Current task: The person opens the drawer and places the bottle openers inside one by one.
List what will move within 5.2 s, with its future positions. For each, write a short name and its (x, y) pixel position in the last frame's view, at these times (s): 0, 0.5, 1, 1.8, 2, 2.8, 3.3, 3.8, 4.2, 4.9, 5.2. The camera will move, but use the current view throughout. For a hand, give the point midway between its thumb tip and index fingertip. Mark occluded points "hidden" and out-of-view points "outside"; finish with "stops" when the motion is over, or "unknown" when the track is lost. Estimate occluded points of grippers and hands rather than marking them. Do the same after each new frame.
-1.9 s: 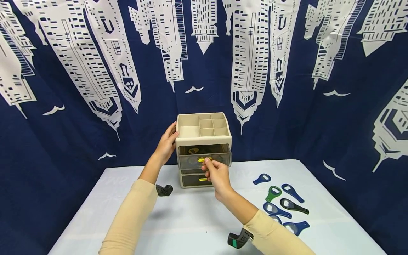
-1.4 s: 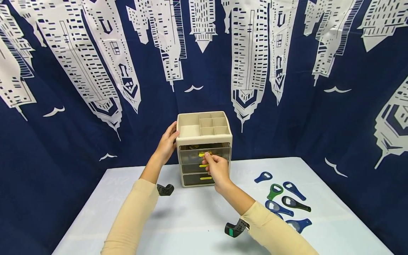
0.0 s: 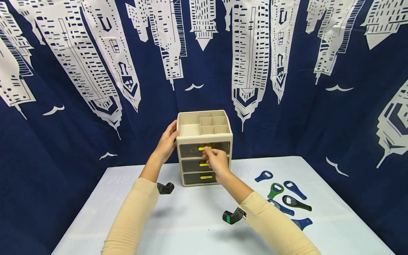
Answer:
right hand: (207, 151) (207, 164) (208, 168) (208, 168) (208, 169) (208, 172) (208, 175) (210, 177) (209, 178) (210, 182) (211, 183)

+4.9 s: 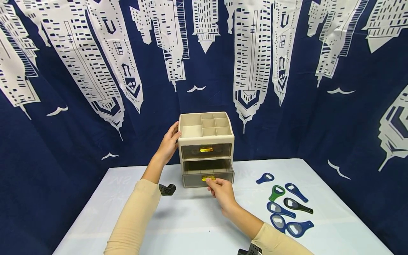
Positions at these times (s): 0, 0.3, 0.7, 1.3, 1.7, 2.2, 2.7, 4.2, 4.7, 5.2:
right hand: (212, 183) (212, 184) (213, 186) (213, 189) (213, 191) (212, 195) (212, 196) (266, 197) (274, 204) (272, 206)

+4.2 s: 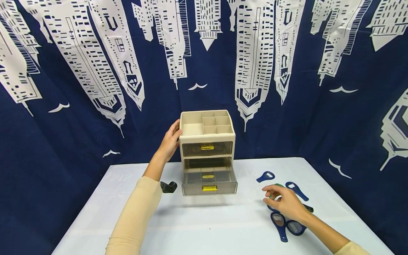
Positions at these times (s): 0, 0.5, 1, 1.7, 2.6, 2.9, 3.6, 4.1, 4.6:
blue bottle opener: (277, 209) (277, 209) (277, 206) (274, 197) (253, 168) (240, 164) (201, 170) stops
right hand: (267, 195) (275, 203) (272, 205) (271, 197) (250, 169) (237, 165) (199, 170) (194, 166) (196, 164)

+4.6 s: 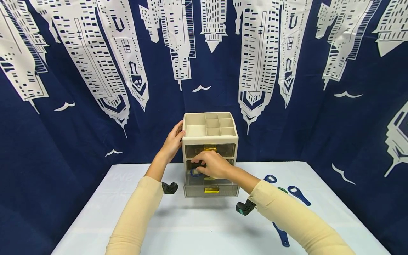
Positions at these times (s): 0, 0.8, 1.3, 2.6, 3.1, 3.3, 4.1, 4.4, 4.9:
blue bottle opener: (282, 233) (282, 233) (282, 233) (282, 233) (282, 229) (282, 229) (274, 201) (261, 180) (227, 166)
right hand: (198, 166) (212, 168) (236, 172) (273, 216) (276, 221) (276, 221) (269, 196) (257, 174) (224, 161)

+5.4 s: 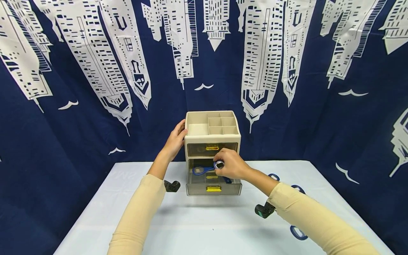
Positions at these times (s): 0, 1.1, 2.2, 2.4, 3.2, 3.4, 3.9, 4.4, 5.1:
blue bottle opener: (299, 232) (299, 232) (299, 232) (299, 232) (299, 232) (303, 230) (296, 219) (281, 192) (236, 170)
right hand: (219, 166) (236, 162) (261, 176) (266, 183) (296, 235) (298, 235) (292, 223) (276, 196) (232, 172)

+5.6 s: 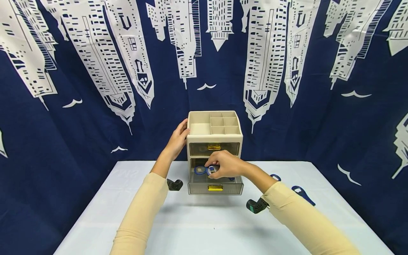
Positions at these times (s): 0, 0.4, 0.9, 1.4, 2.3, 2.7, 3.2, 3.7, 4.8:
blue bottle opener: (215, 170) (205, 173) (205, 187) stops
right hand: (212, 172) (201, 172) (203, 167) (213, 166) (254, 165) (266, 170) (282, 180) (296, 199) (297, 202)

